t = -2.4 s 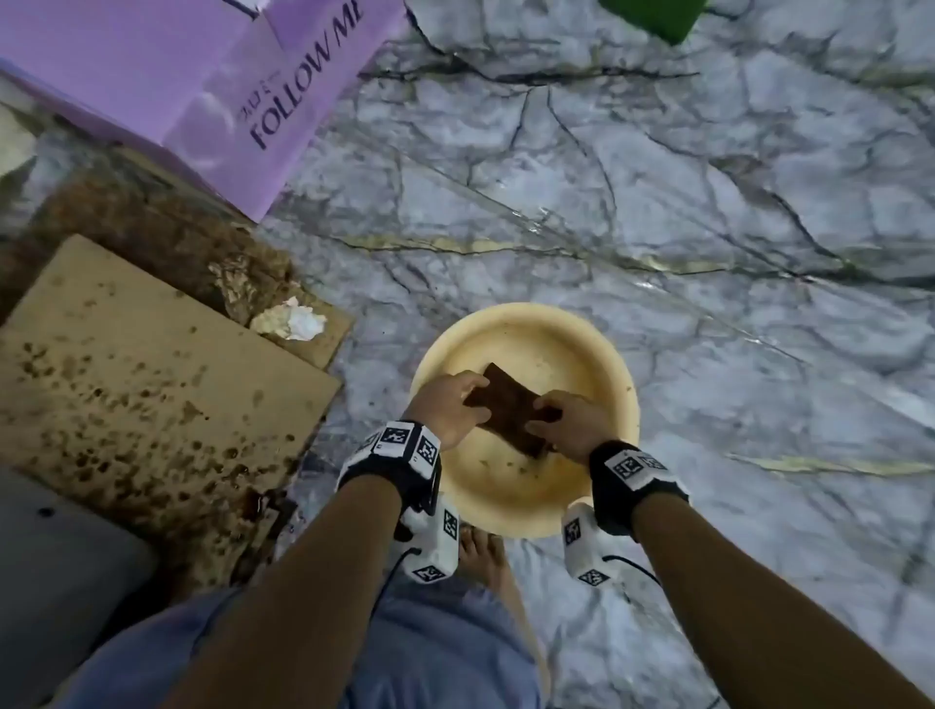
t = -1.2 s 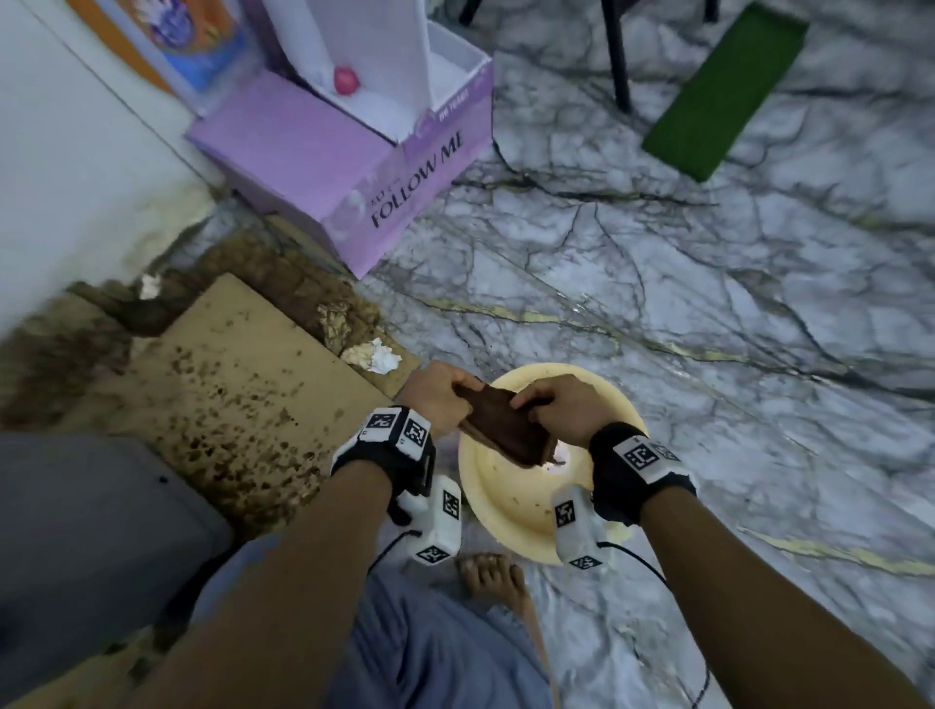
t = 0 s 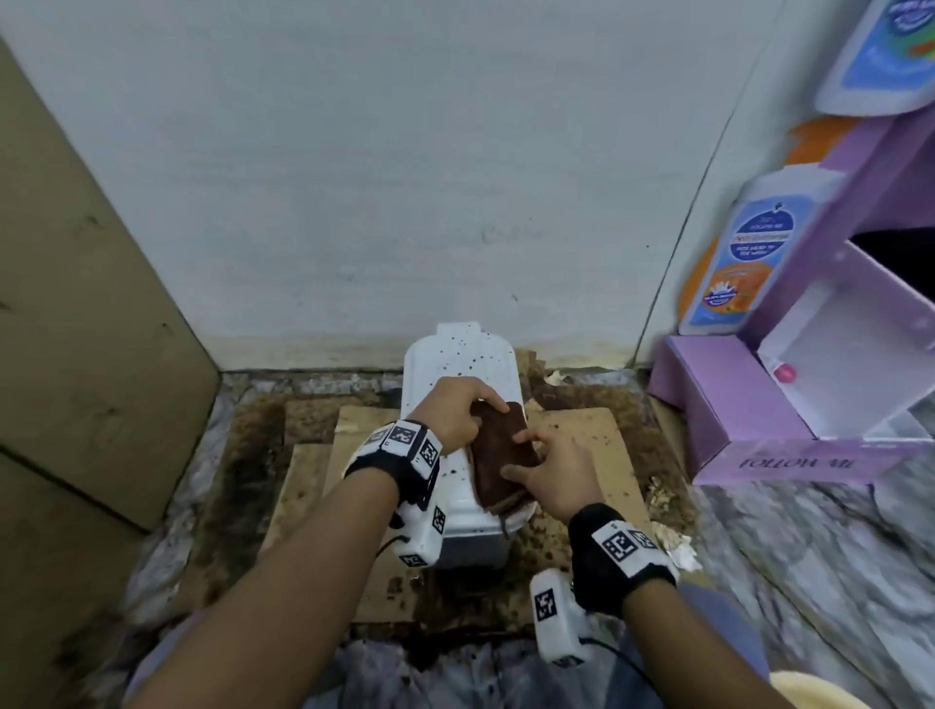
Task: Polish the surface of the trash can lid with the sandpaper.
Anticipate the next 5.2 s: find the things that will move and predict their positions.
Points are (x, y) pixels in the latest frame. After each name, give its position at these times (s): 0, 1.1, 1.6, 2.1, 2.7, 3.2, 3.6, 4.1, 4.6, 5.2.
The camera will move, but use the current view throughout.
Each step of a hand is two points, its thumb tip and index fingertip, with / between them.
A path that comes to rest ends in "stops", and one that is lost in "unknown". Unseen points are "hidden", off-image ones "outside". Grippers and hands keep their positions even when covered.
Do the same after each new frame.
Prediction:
folded brown sandpaper: (500, 453) (490, 439) (487, 416) (496, 465) (487, 385) (488, 393) (481, 347) (488, 377) (491, 367) (486, 353)
left hand: (469, 419)/(503, 412) (437, 462)/(413, 424) (434, 459)/(410, 422) (432, 460)/(410, 422) (430, 462)/(411, 427) (433, 424)/(413, 386) stops
right hand: (503, 470)/(514, 442) (474, 471)/(478, 422) (473, 435)/(477, 393) (481, 491)/(485, 441) (474, 401)/(477, 365) (478, 409)/(480, 370) (473, 363)/(475, 332) (479, 393)/(481, 357) (483, 384)/(487, 346) (480, 363)/(485, 329)

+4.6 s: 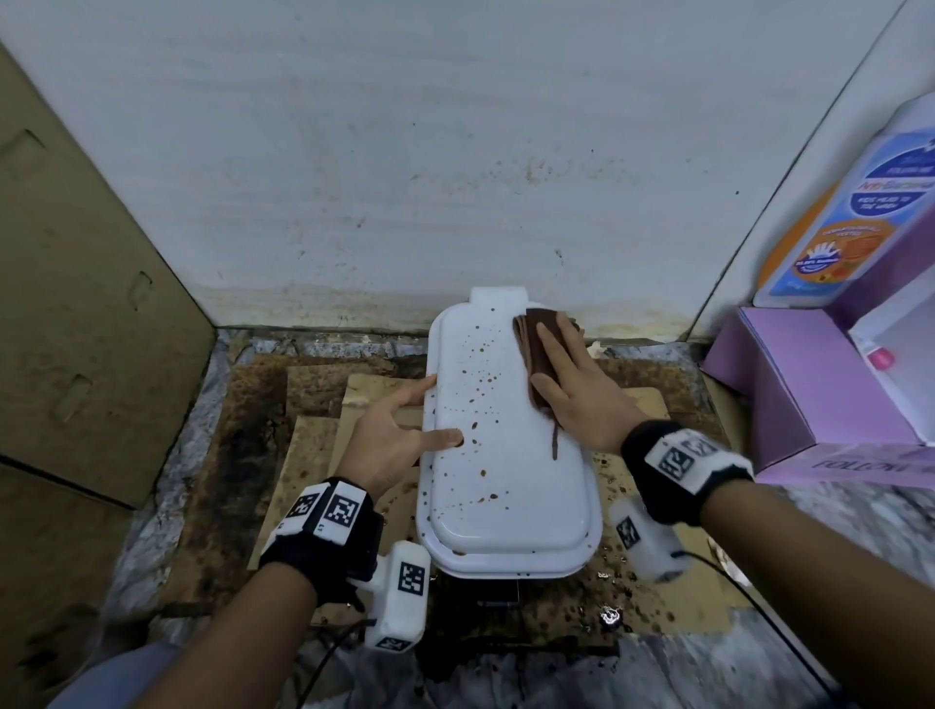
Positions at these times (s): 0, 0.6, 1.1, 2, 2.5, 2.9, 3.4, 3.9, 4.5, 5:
folded brown sandpaper: (544, 352) (536, 332) (549, 387) (557, 475) (550, 445) (559, 522) (494, 502) (474, 418) (484, 404) (492, 395)
left hand: (463, 435)/(439, 374) (465, 432)/(442, 372) (467, 433)/(443, 374) (462, 435)/(439, 385) (458, 483)/(435, 429) (452, 487)/(433, 433) (441, 467)/(441, 433) (438, 466)/(435, 431) (444, 438)/(426, 394) (464, 404)/(436, 350)
right hand: (533, 375)/(539, 324) (529, 347)/(535, 299) (540, 410)/(545, 350) (544, 510)/(558, 438) (539, 470)/(554, 406) (536, 552)/(563, 479) (472, 563)/(471, 477) (467, 458)/(452, 395) (481, 445)/(458, 388) (490, 437)/(467, 383)

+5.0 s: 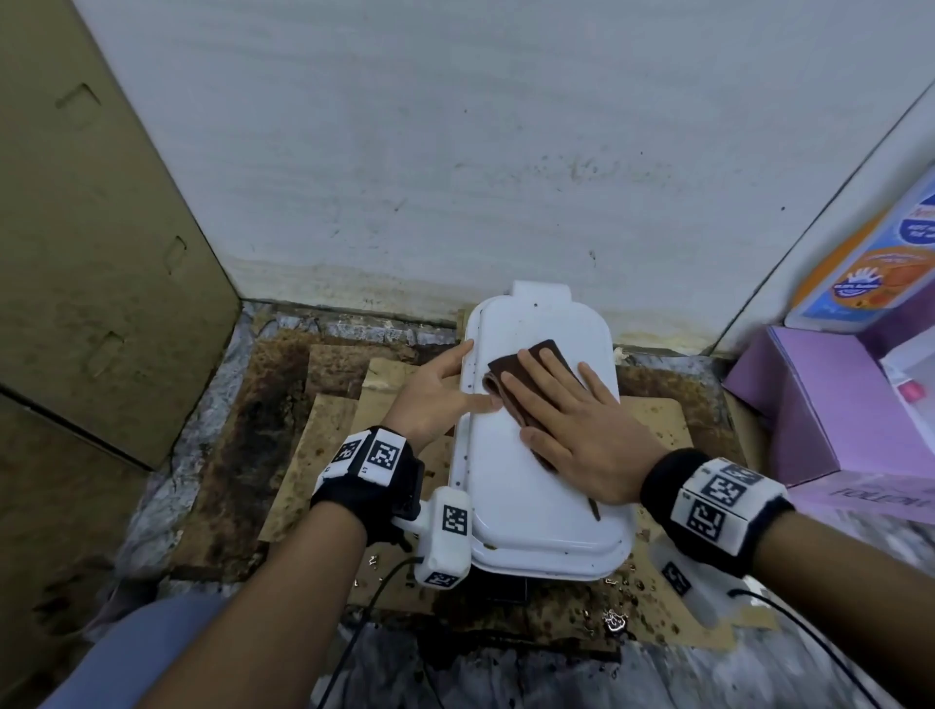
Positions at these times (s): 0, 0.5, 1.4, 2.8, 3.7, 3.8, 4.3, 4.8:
folded brown sandpaper: (533, 387) (541, 308) (528, 352) (510, 369) (497, 456) (496, 463) (586, 447) (627, 493)
left hand: (503, 394)/(475, 338) (499, 395)/(471, 340) (500, 397)/(471, 339) (495, 399)/(468, 348) (470, 487)/(461, 448) (471, 487)/(462, 448) (473, 464)/(460, 437) (527, 455)/(508, 397)
right hand: (529, 428)/(507, 373) (528, 335)/(519, 288) (530, 389)/(501, 343) (511, 415)/(482, 363) (487, 517)/(467, 445) (481, 522)/(468, 452) (592, 488)/(568, 436) (638, 502)/(627, 451)

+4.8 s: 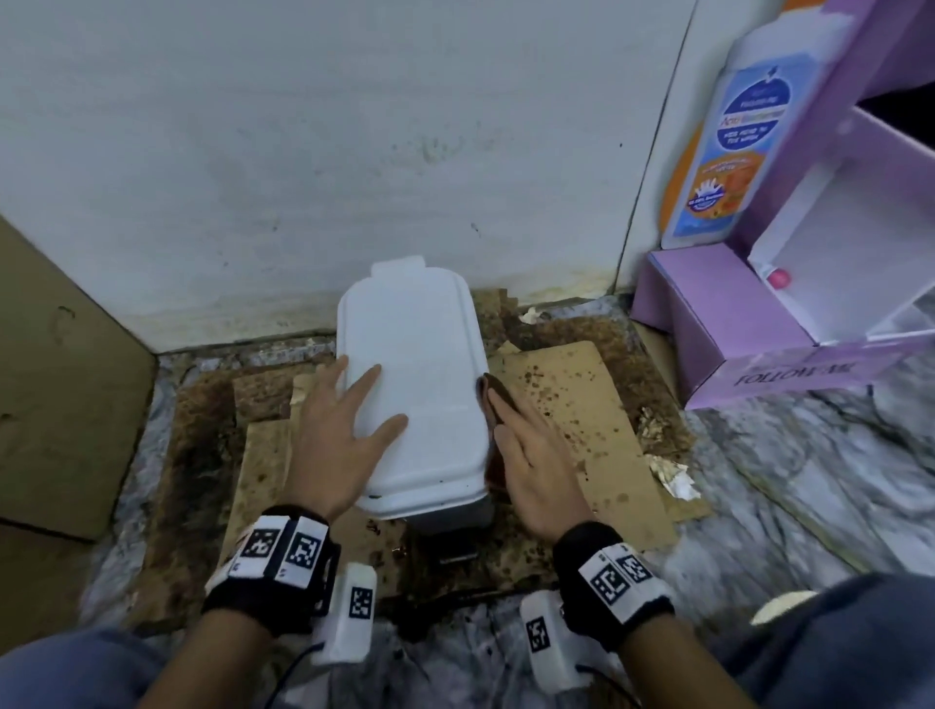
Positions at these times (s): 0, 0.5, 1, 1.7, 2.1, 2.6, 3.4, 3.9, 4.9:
folded brown sandpaper: (492, 417) (475, 339) (469, 311) (501, 429) (504, 465) (502, 496) (500, 496) (450, 502) (463, 439)
left hand: (400, 409)/(378, 364) (407, 415)/(392, 366) (406, 414)/(392, 366) (402, 410)/(383, 362) (370, 461)/(351, 416) (376, 459)/(349, 412) (378, 463)/(353, 418) (380, 459)/(352, 414) (361, 439)/(348, 413)
right hand: (500, 421)/(487, 381) (486, 354)/(471, 320) (480, 324)/(464, 294) (501, 427)/(492, 394) (497, 448)/(498, 429) (491, 473)/(501, 456) (491, 490)/(484, 475) (453, 520)/(439, 507) (451, 418)/(437, 401)

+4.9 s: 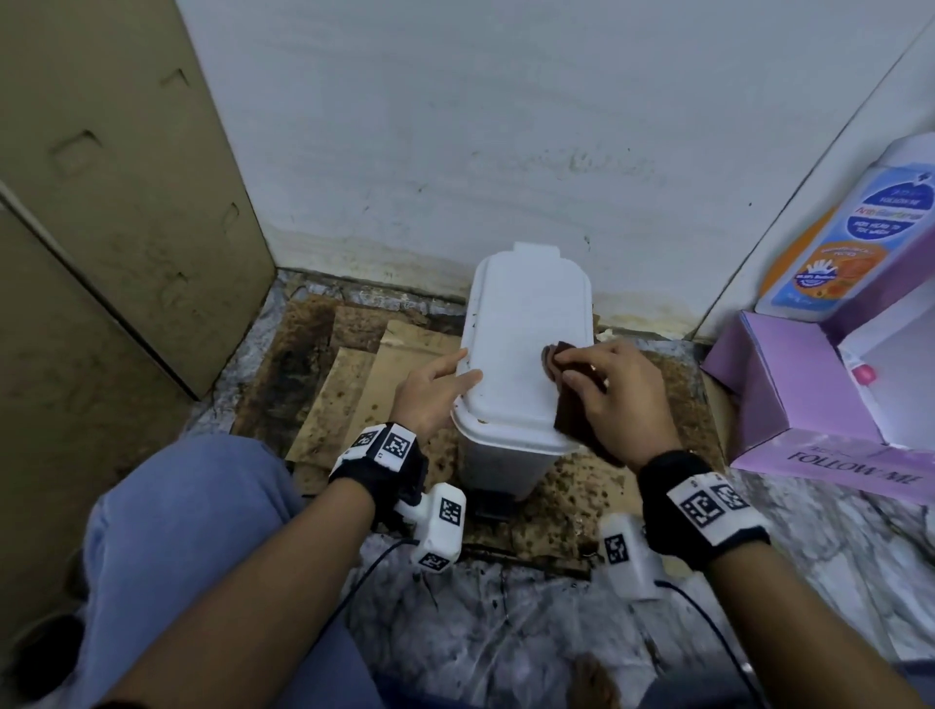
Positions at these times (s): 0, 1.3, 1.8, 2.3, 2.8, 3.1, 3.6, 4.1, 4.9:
folded brown sandpaper: (573, 392) (549, 417) (491, 402) (517, 406) (484, 391) (473, 381) (475, 370) (483, 364) (491, 388)
left hand: (486, 369)/(470, 350) (457, 372)/(463, 371) (449, 379)/(465, 382) (451, 376)/(473, 380) (449, 384)/(465, 385) (445, 385)/(461, 385) (455, 394)/(463, 385) (452, 376)/(467, 381) (452, 371)/(466, 380)
right hand: (569, 372)/(560, 357) (562, 428)/(528, 396) (487, 423)/(476, 384) (517, 429)/(501, 377) (473, 413)/(476, 367) (462, 392)/(465, 348) (461, 392)/(470, 349) (467, 396)/(477, 339) (503, 429)/(485, 362)

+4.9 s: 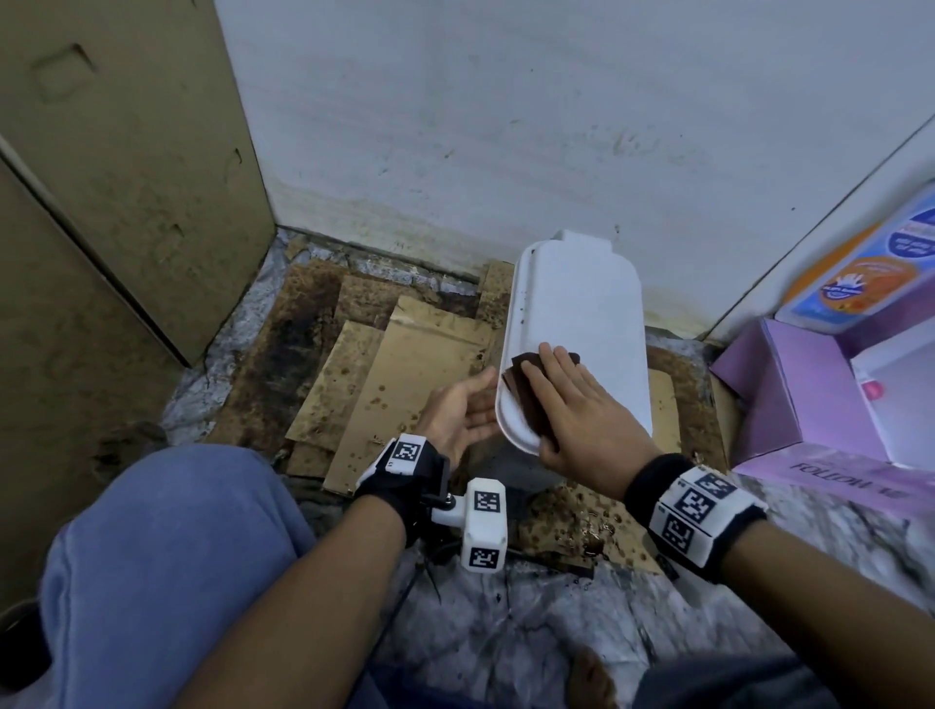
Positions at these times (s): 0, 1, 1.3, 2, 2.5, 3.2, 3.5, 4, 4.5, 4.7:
folded brown sandpaper: (536, 392) (523, 364) (518, 332) (533, 323) (542, 373) (540, 329) (529, 390) (549, 299) (540, 320) (545, 273)
left hand: (494, 369)/(507, 379) (488, 351)/(507, 359) (487, 350)/(504, 358) (507, 372)/(511, 365) (505, 378)/(517, 370) (503, 390)/(512, 385) (492, 401)/(507, 384) (509, 393)/(518, 387) (518, 337)/(510, 334) (516, 341)/(511, 340)
right hand: (547, 437)/(532, 363) (505, 389)/(513, 345) (506, 350)/(513, 326) (526, 309)/(527, 302) (534, 358)/(529, 353) (534, 320)/(533, 324) (517, 384)/(509, 382) (540, 285)/(535, 289) (526, 301)/(521, 304) (536, 256)/(529, 259)

